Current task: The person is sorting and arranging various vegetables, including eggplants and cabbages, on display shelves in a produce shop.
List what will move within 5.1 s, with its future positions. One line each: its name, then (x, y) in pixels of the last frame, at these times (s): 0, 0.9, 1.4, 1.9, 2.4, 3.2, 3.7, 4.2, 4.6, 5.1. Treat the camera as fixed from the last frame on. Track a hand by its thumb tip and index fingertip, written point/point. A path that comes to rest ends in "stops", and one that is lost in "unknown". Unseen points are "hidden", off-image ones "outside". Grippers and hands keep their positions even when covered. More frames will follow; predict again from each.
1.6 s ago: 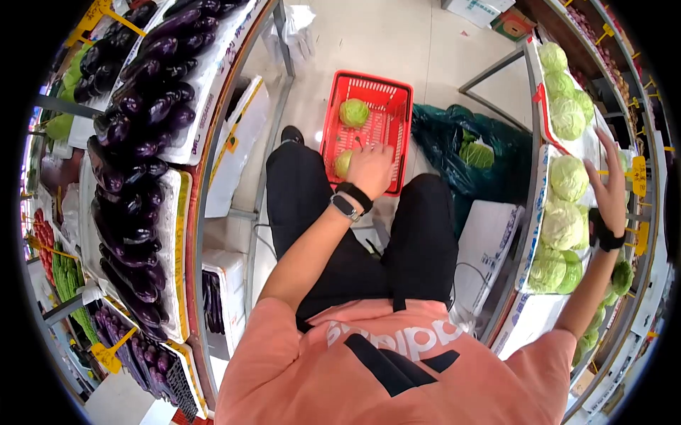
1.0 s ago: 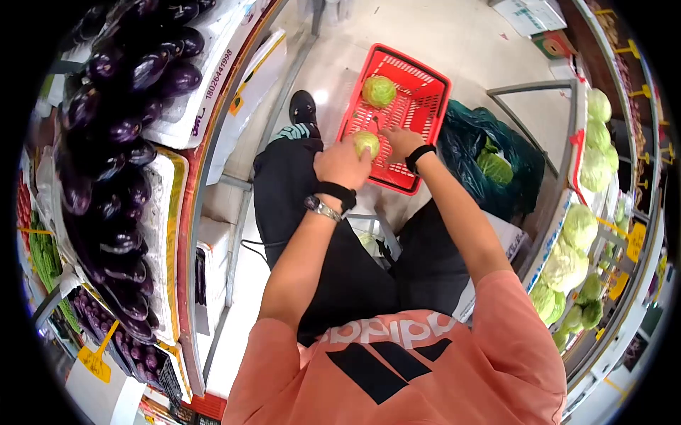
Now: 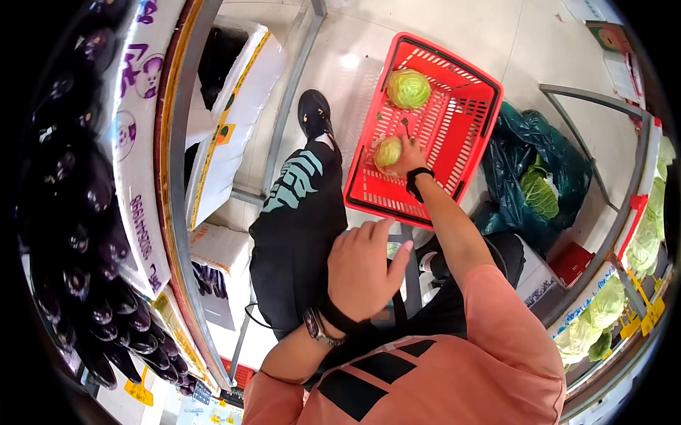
pale green cabbage: (389, 154) hidden (621, 298) (614, 300) hidden hidden (600, 317) stops
green cabbage: (409, 89) (409, 89) (409, 89) (409, 89) (409, 89) (404, 89) (591, 204) hidden (642, 263) (634, 252)
left hand: (404, 246)/(391, 224) (440, 242)/(419, 228) (433, 232)/(411, 220) (436, 231)/(415, 218) (433, 246)/(416, 227) (424, 205)/(411, 193) (395, 247)/(383, 249) (486, 253)/(452, 238) (607, 347)/(611, 308) unknown

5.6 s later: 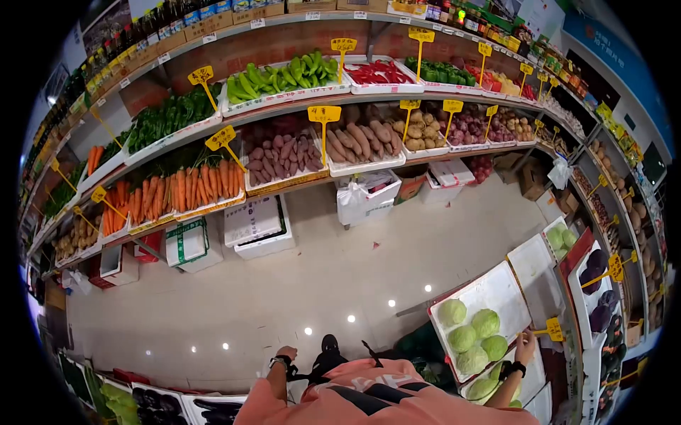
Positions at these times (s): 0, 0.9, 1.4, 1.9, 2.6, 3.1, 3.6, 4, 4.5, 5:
long light green pepper: hidden (293, 69) (293, 69) (293, 69) (265, 72) hidden hidden hidden (265, 70) hidden
left hand: (298, 352)/(295, 357) (319, 161)/(318, 159) (321, 63)/(312, 58) (321, 61)/(315, 60) (278, 62)/(275, 71) (323, 63)/(318, 59) (332, 72)/(331, 67) (316, 52)/(312, 56) (268, 64)/(273, 67) (279, 93)/(273, 93)
right hand: (522, 335)/(526, 331) (379, 189)/(379, 184) (377, 171)/(377, 167) (389, 165)/(389, 162) (387, 159)/(386, 156) (387, 164)/(387, 162) (399, 181)/(401, 181) (402, 186)/(404, 186) (396, 187)/(398, 187) (378, 178)/(377, 176)

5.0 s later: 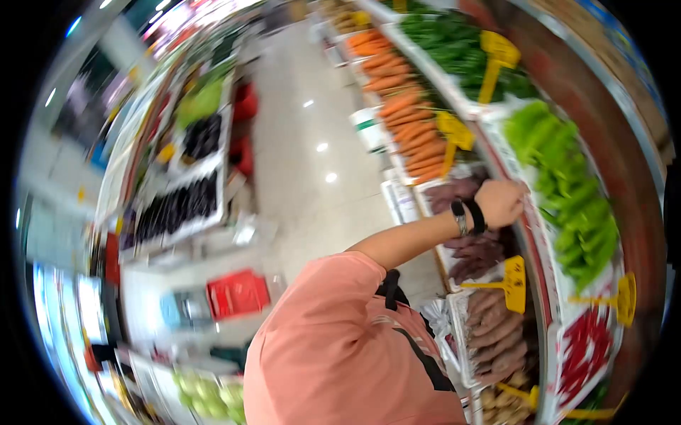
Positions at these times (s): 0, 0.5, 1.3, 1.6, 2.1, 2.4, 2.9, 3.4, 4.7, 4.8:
red plastic shopping basket: (238, 294) (238, 294) (238, 294) (238, 294) (238, 294) (238, 297) (235, 295) (210, 278) (183, 270) (182, 272)
left hand: (523, 205)/(522, 193) (291, 310)/(289, 307) (221, 326)/(223, 325) (228, 332)/(231, 334) (244, 310)/(248, 311) (247, 304)/(250, 304) (255, 315)/(258, 315) (233, 341)/(237, 342) (230, 365)/(237, 364) (226, 361)/(233, 360)
right hand: (436, 357)/(441, 355) (410, 393)/(414, 387) (280, 276)/(280, 272) (237, 274)/(241, 271) (251, 276)/(258, 268) (252, 281)/(264, 282) (247, 283)/(253, 283) (209, 264)/(216, 264) (181, 262)/(188, 259) (180, 260)/(187, 257)

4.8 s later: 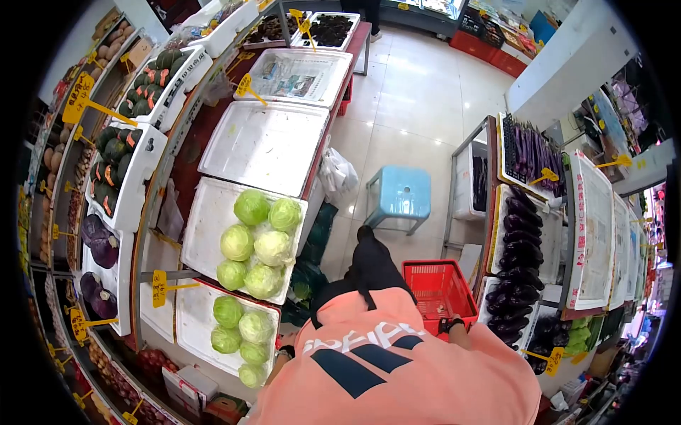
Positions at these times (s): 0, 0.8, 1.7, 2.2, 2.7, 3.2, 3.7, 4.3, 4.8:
red plastic shopping basket: (438, 294) (444, 244) (443, 197) (399, 152) (384, 137) (364, 135) (340, 134) (333, 132) (333, 132)
light blue plastic stool: (400, 198) (400, 198) (400, 198) (400, 198) (400, 198) (400, 198) (400, 198) (438, 169) (424, 157)
left hand: (301, 331)/(301, 333) (355, 181)/(352, 182) (386, 140)/(384, 142) (378, 153)/(376, 155) (376, 162)/(373, 176) (372, 166)/(375, 171) (361, 158)/(364, 160) (421, 147)/(415, 147) (427, 132)/(419, 128)
right hand: (451, 314)/(450, 321) (450, 263)/(453, 273) (449, 218)/(456, 220) (416, 166)/(420, 168) (400, 144)/(406, 151) (392, 140)/(392, 143) (368, 133)/(370, 133) (449, 135)/(455, 134) (458, 139)/(461, 148)

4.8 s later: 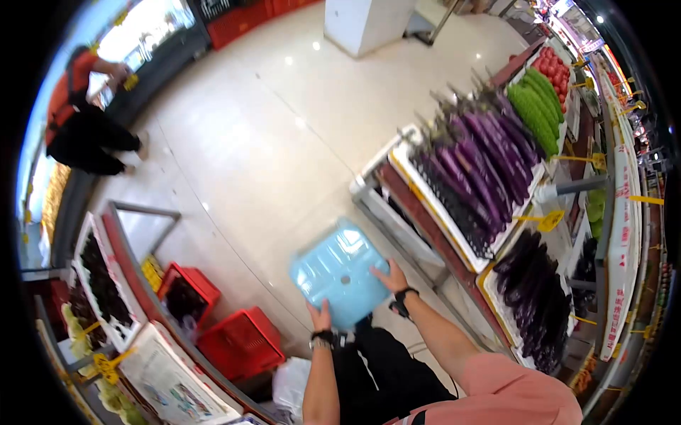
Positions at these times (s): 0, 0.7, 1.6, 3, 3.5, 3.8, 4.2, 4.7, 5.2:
light blue plastic stool: (340, 274) (253, 178) (270, 39) (319, 24) (319, 26) (319, 26) hidden hidden hidden
left hand: (326, 300)/(310, 294) (183, 199)/(171, 189) (226, 24)/(219, 18) (304, 10)/(306, 8) (291, 11)/(297, 9) (292, 16)/(292, 21) (306, 59)/(307, 66) (333, 205)/(329, 211) (415, 383)/(412, 384)
right hand: (372, 270)/(383, 261) (274, 195)/(298, 178) (282, 28)/(303, 27) (319, 22)/(330, 31) (301, 12)/(312, 19) (251, 58)/(252, 67) (164, 134)/(166, 139) (189, 248)/(194, 252) (248, 383)/(249, 382)

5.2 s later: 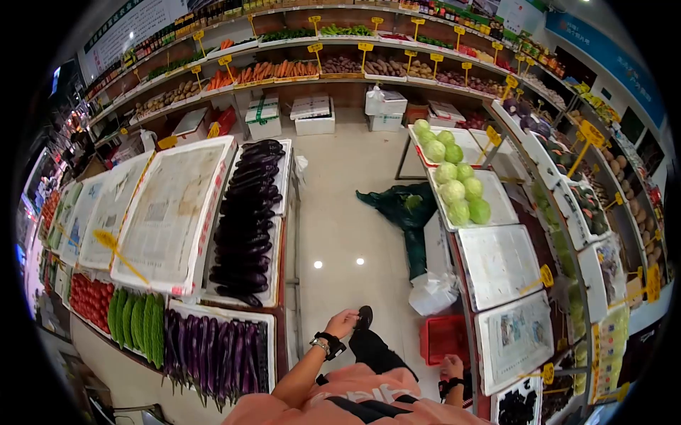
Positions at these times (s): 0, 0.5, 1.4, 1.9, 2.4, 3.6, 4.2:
left hand: (354, 318)/(357, 314) (326, 209)/(328, 205) (321, 93)/(323, 93) (271, 70)/(270, 71) (231, 70)/(230, 70) (186, 73)/(187, 73) (185, 77)/(186, 77)
right hand: (445, 358)/(445, 355) (393, 184)/(393, 182) (379, 113)/(379, 115) (280, 75)/(274, 75) (243, 77)/(238, 79) (221, 48)/(227, 45) (219, 46)/(222, 45)

